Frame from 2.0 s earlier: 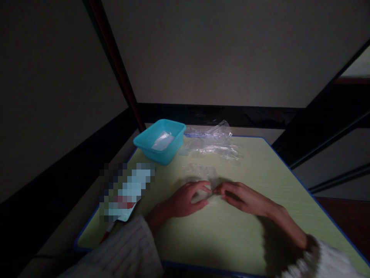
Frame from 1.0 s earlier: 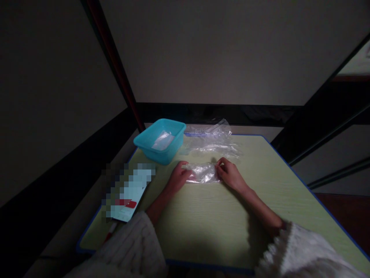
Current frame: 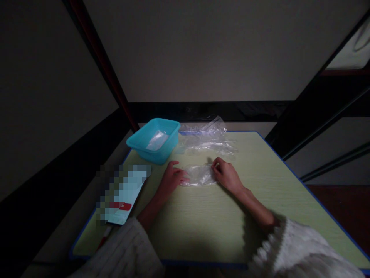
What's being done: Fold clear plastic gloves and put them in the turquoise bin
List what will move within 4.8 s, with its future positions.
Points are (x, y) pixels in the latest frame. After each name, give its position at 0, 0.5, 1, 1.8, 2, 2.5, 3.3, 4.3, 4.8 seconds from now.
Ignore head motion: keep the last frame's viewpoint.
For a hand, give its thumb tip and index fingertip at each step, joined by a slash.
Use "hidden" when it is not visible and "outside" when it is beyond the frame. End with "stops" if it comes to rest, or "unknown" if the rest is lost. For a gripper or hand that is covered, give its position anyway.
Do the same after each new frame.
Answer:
left hand: (185, 172)/(179, 164) (185, 170)/(177, 158) (184, 169)/(176, 157) (182, 168)/(178, 159) (181, 169)/(181, 160) (208, 180)/(205, 167) (197, 182)/(187, 167) (184, 174)/(182, 159) (183, 176)/(188, 164)
right hand: (213, 167)/(211, 168) (214, 169)/(211, 162) (215, 169)/(213, 162) (205, 177)/(200, 167) (199, 182)/(200, 167) (205, 181)/(203, 166) (205, 182)/(205, 166) (221, 174)/(211, 164) (216, 177)/(214, 168)

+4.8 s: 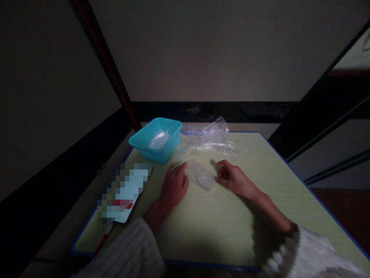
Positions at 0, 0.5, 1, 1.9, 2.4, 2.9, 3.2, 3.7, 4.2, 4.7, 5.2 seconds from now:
left hand: (184, 176)/(189, 164) (202, 194)/(207, 179) (203, 198)/(207, 180) (206, 207)/(210, 184) (206, 207)/(209, 182) (205, 185)/(206, 170) (201, 181)/(198, 167) (188, 173)/(186, 161) (182, 175)/(186, 162) (187, 182)/(195, 168) (197, 203)/(208, 187)
right hand: (218, 178)/(215, 168) (215, 181)/(218, 179) (216, 180)/(216, 180) (214, 174)/(214, 167) (217, 173)/(213, 169) (204, 198)/(202, 177) (204, 203)/(201, 179) (214, 180)/(207, 173) (222, 173)/(217, 172) (216, 175)/(212, 177) (213, 181)/(204, 183)

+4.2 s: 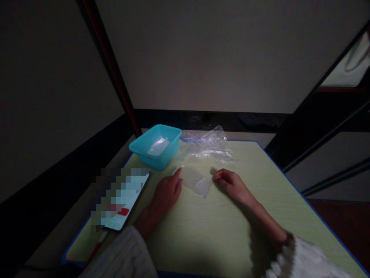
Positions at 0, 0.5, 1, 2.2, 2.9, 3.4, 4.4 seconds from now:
left hand: (180, 181)/(184, 169) (184, 189)/(193, 175) (194, 211)/(205, 195) (195, 199)/(199, 194) (195, 196)/(196, 196) (191, 191)/(195, 192) (190, 198)/(193, 203)
right hand: (219, 180)/(215, 179) (213, 183)/(210, 184) (210, 189)/(202, 190) (205, 187)/(205, 188) (206, 188)/(207, 189) (204, 187)/(204, 187) (203, 203)/(204, 202)

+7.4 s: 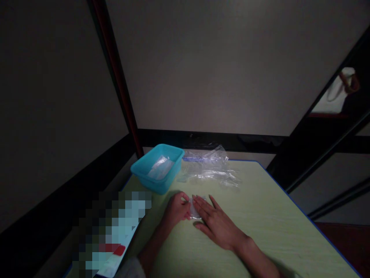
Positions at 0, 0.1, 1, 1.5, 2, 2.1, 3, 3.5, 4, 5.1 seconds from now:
folded clear plastic glove: (197, 208) (196, 208) (199, 209) (201, 209) (201, 209) (201, 208) (204, 207) (203, 207) (205, 206) (197, 211)
left hand: (188, 204)/(189, 202) (187, 203)/(189, 202) (202, 221)/(199, 200) (197, 216)/(199, 200) (196, 215)/(199, 200) (195, 212)/(199, 200) (198, 208)/(197, 214) (199, 202)/(195, 204) (199, 211)/(188, 186) (194, 197)/(203, 204)
right hand: (195, 227)/(191, 204) (195, 228)/(191, 203) (202, 220)/(195, 199) (204, 219)/(199, 202) (199, 221)/(197, 211) (201, 220)/(199, 215) (213, 201)/(213, 205) (208, 206)/(208, 189) (210, 203)/(212, 187) (205, 225)/(194, 221)

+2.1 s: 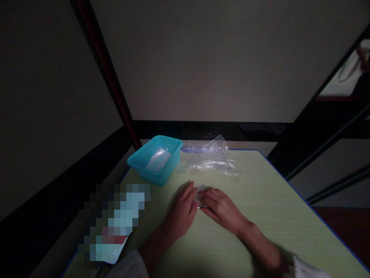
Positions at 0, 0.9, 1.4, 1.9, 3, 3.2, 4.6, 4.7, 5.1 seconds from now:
folded clear plastic glove: (200, 197) (203, 196) (202, 197) (204, 195) (196, 200) (196, 200) (206, 205) (208, 197) (210, 197)
left hand: (194, 201)/(199, 190) (197, 197)/(196, 203) (198, 192)/(194, 193) (198, 200)/(187, 176) (192, 187)/(202, 193) (192, 185)/(203, 191) (199, 192)/(212, 200) (193, 189)/(202, 197) (160, 173)/(163, 166)
right hand: (200, 209)/(199, 204) (212, 190)/(212, 194) (207, 195)/(207, 179) (209, 192)/(211, 177) (204, 214)/(193, 210) (210, 208)/(201, 198) (207, 199)/(203, 194) (210, 194)/(207, 189) (210, 194)/(208, 186)

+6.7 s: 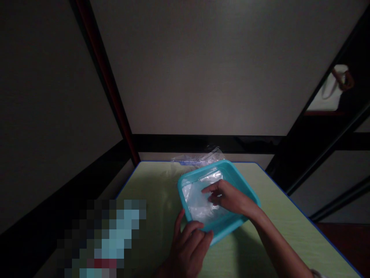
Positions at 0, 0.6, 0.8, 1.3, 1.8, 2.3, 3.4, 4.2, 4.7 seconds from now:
folded clear plastic glove: (202, 198) (203, 197) (206, 196) (208, 196) (205, 204) (205, 208) (201, 204) stops
turquoise plastic bin: (217, 201) (220, 204) (222, 205) (223, 208) (226, 210) (229, 211) (223, 207) (221, 205) (220, 205)
left hand: (206, 239)/(213, 236) (206, 240)/(215, 238) (205, 241)/(215, 241) (205, 244)/(215, 242) (207, 247)/(215, 246) (209, 250)/(217, 249) (204, 241)/(213, 241) (203, 239)/(213, 239) (203, 237)/(213, 238)
right hand: (210, 199)/(201, 193) (211, 193)/(206, 192) (214, 194)/(206, 183) (217, 190)/(208, 175) (220, 196)/(205, 192) (207, 197)/(201, 200) (210, 224)/(195, 208) (209, 214)/(199, 213) (210, 211)/(205, 211)

